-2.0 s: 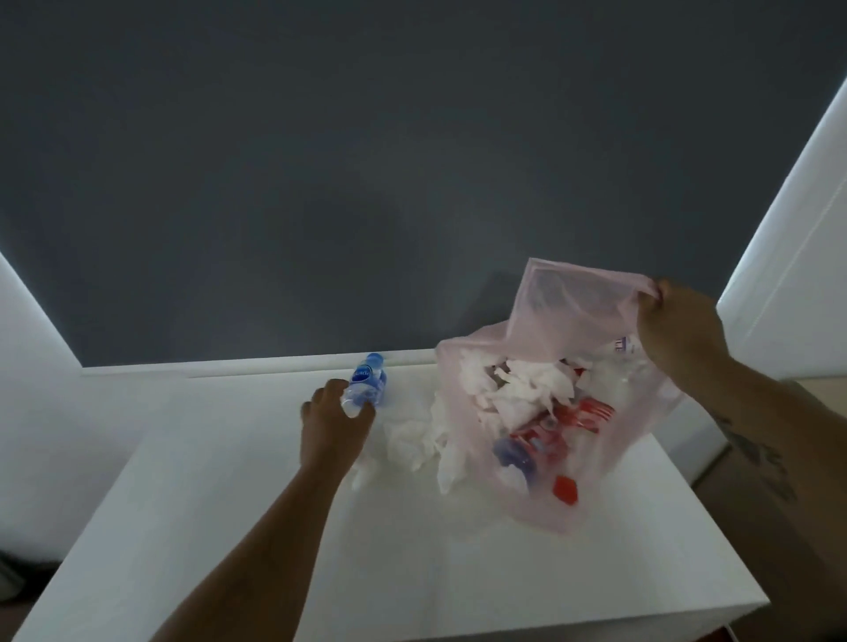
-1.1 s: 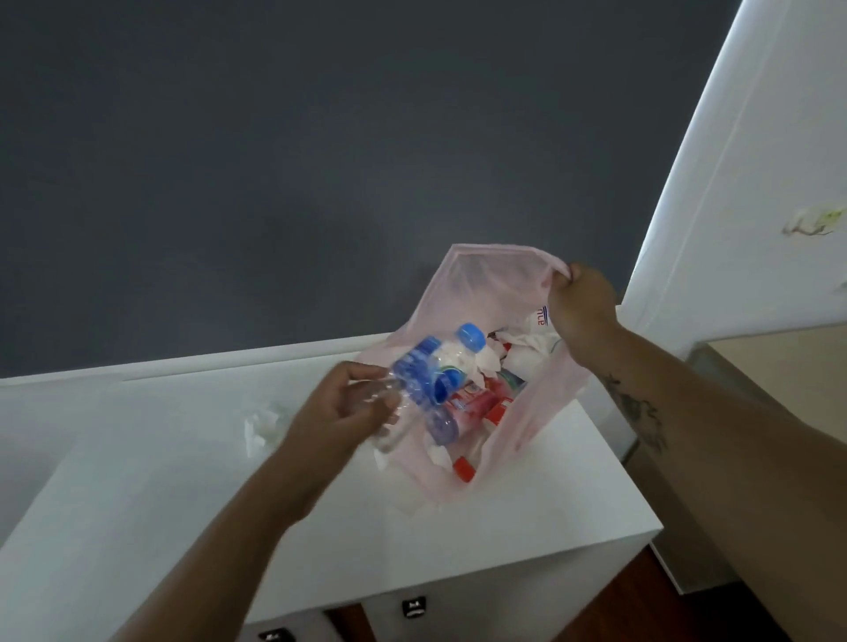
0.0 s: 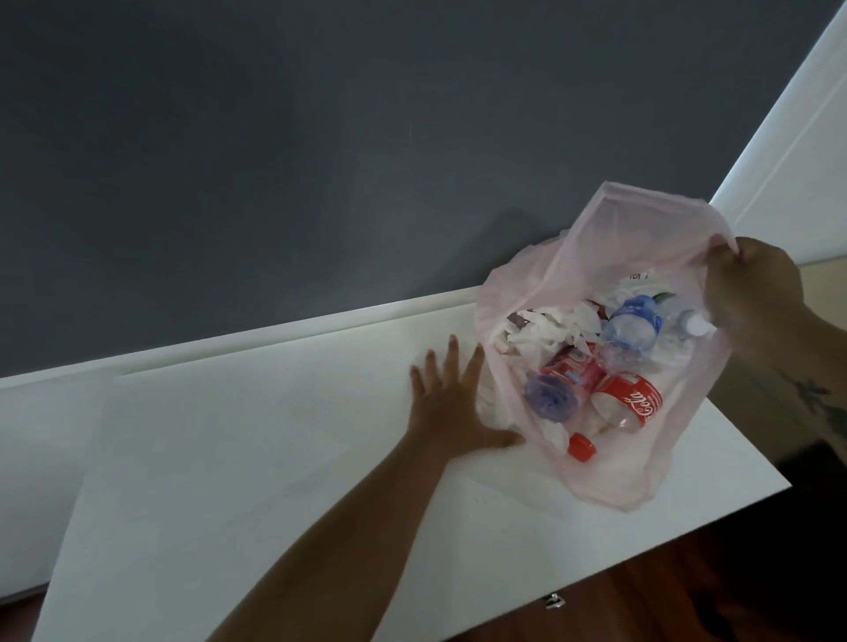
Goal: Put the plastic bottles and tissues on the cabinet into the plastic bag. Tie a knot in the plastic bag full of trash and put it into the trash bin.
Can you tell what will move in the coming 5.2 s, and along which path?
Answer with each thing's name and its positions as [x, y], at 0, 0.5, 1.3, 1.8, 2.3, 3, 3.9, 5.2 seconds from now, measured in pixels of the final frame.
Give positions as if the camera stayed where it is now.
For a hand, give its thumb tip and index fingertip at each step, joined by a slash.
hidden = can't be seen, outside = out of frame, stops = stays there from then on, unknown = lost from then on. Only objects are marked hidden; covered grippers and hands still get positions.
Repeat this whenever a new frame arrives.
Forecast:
pink plastic bag: [602, 347] [597, 353] [628, 325] hidden hidden [555, 280] [460, 276] [460, 335]
bunch of crumpled white tissues: [484, 394] [459, 383] [560, 310] hidden hidden [487, 300] hidden hidden
left hand: [518, 432]/[475, 343] [465, 399]/[455, 386] [592, 340]/[553, 289] unknown
right hand: [726, 238]/[712, 262] [718, 243]/[699, 269] [782, 231]/[747, 248] unknown

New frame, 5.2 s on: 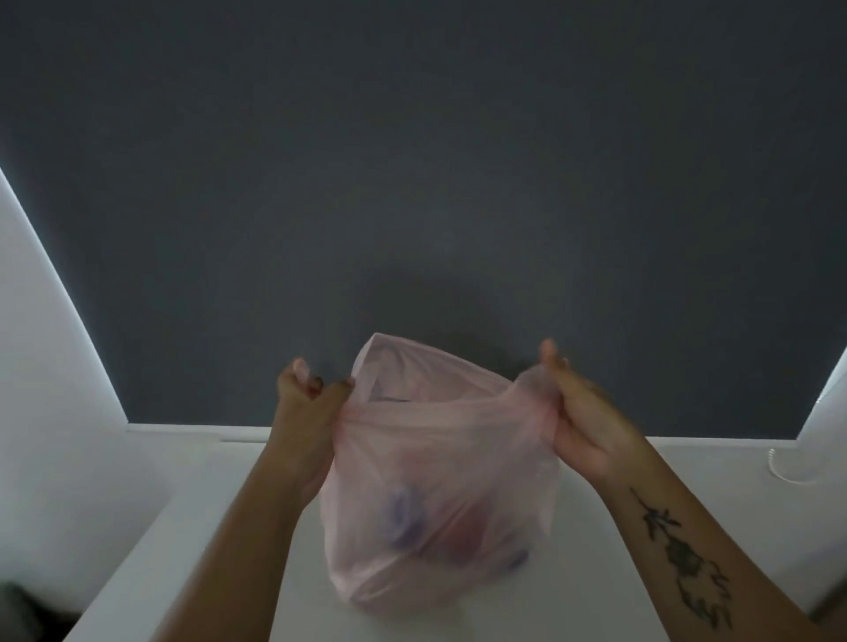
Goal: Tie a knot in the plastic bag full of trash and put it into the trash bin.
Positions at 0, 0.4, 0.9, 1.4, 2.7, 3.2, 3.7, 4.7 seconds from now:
pink plastic bag: [439, 477] [439, 473] [443, 487] [438, 494] [448, 510] stops
left hand: [346, 385]/[333, 374] [293, 388]/[319, 380] [376, 433]/[376, 414] [367, 470]/[380, 474] [374, 405]/[400, 425] [389, 409]/[415, 425] [397, 405]/[420, 412] [391, 398]/[423, 408]
right hand: [541, 345]/[516, 363] [578, 365]/[532, 367] [548, 352]/[526, 354] [541, 362]/[515, 374] [510, 389]/[489, 395] [499, 400]/[482, 400] [489, 406]/[474, 410] [481, 402]/[459, 411]

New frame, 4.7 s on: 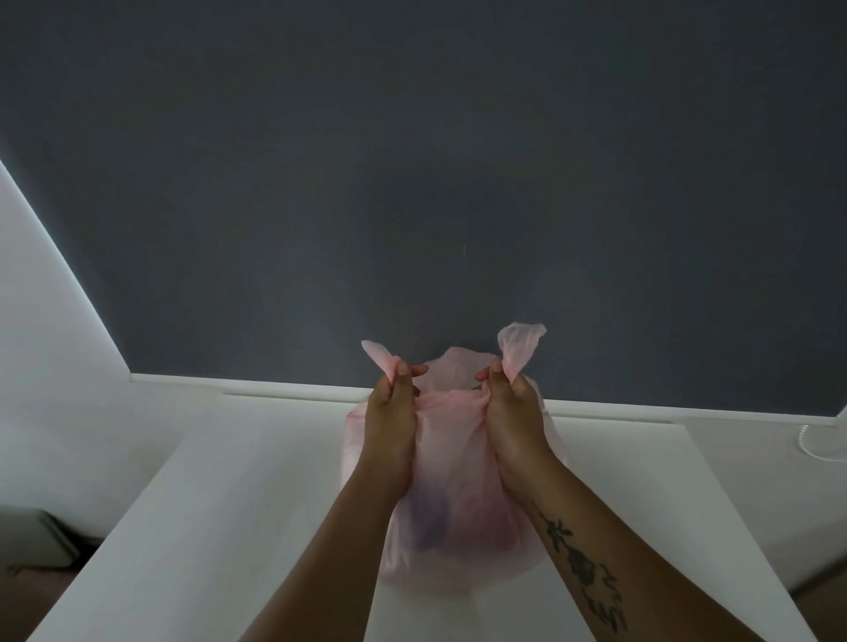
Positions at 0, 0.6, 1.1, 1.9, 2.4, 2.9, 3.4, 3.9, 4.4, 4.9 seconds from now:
left hand: [398, 360]/[432, 371] [392, 347]/[415, 353] [420, 340]/[432, 372] [442, 349]/[448, 365] [412, 350]/[420, 371] [439, 345]/[434, 373] [428, 344]/[429, 366] [433, 347]/[434, 361] [438, 357]/[442, 379] [428, 363]/[439, 384]
right hand: [496, 367]/[472, 376] [512, 349]/[496, 340] [480, 362]/[472, 372] [446, 365]/[445, 354] [472, 350]/[464, 363] [452, 406]/[449, 407] [445, 410]/[443, 399] [452, 402]/[447, 389] [441, 395]/[439, 383] [458, 386]/[452, 387]

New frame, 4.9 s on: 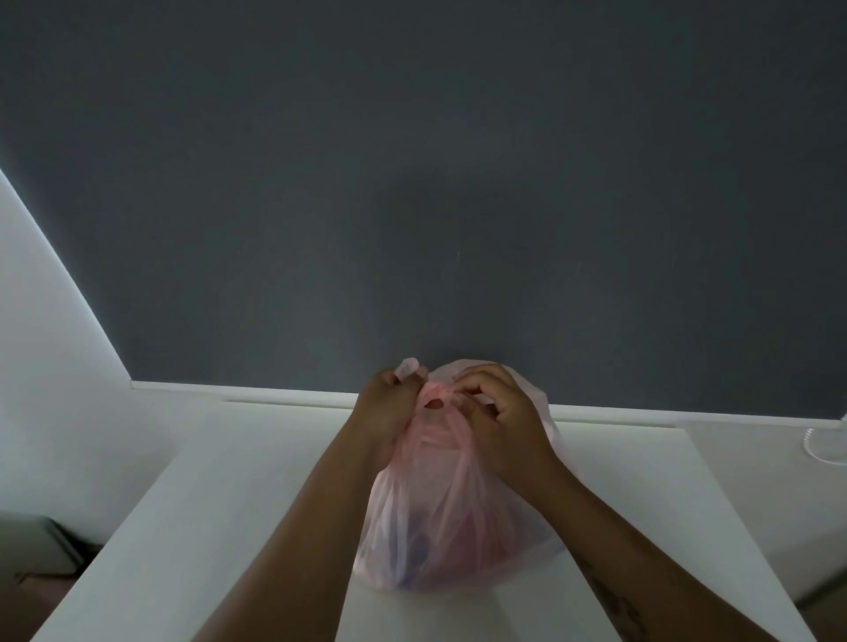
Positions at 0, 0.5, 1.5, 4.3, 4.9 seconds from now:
pink plastic bag: [453, 484] [460, 476] [460, 460] outside outside
left hand: [423, 369]/[435, 390] [412, 353]/[415, 382] [379, 359]/[393, 384] outside unknown
right hand: [452, 392]/[445, 392] [483, 363]/[473, 370] [524, 348]/[512, 353] unknown

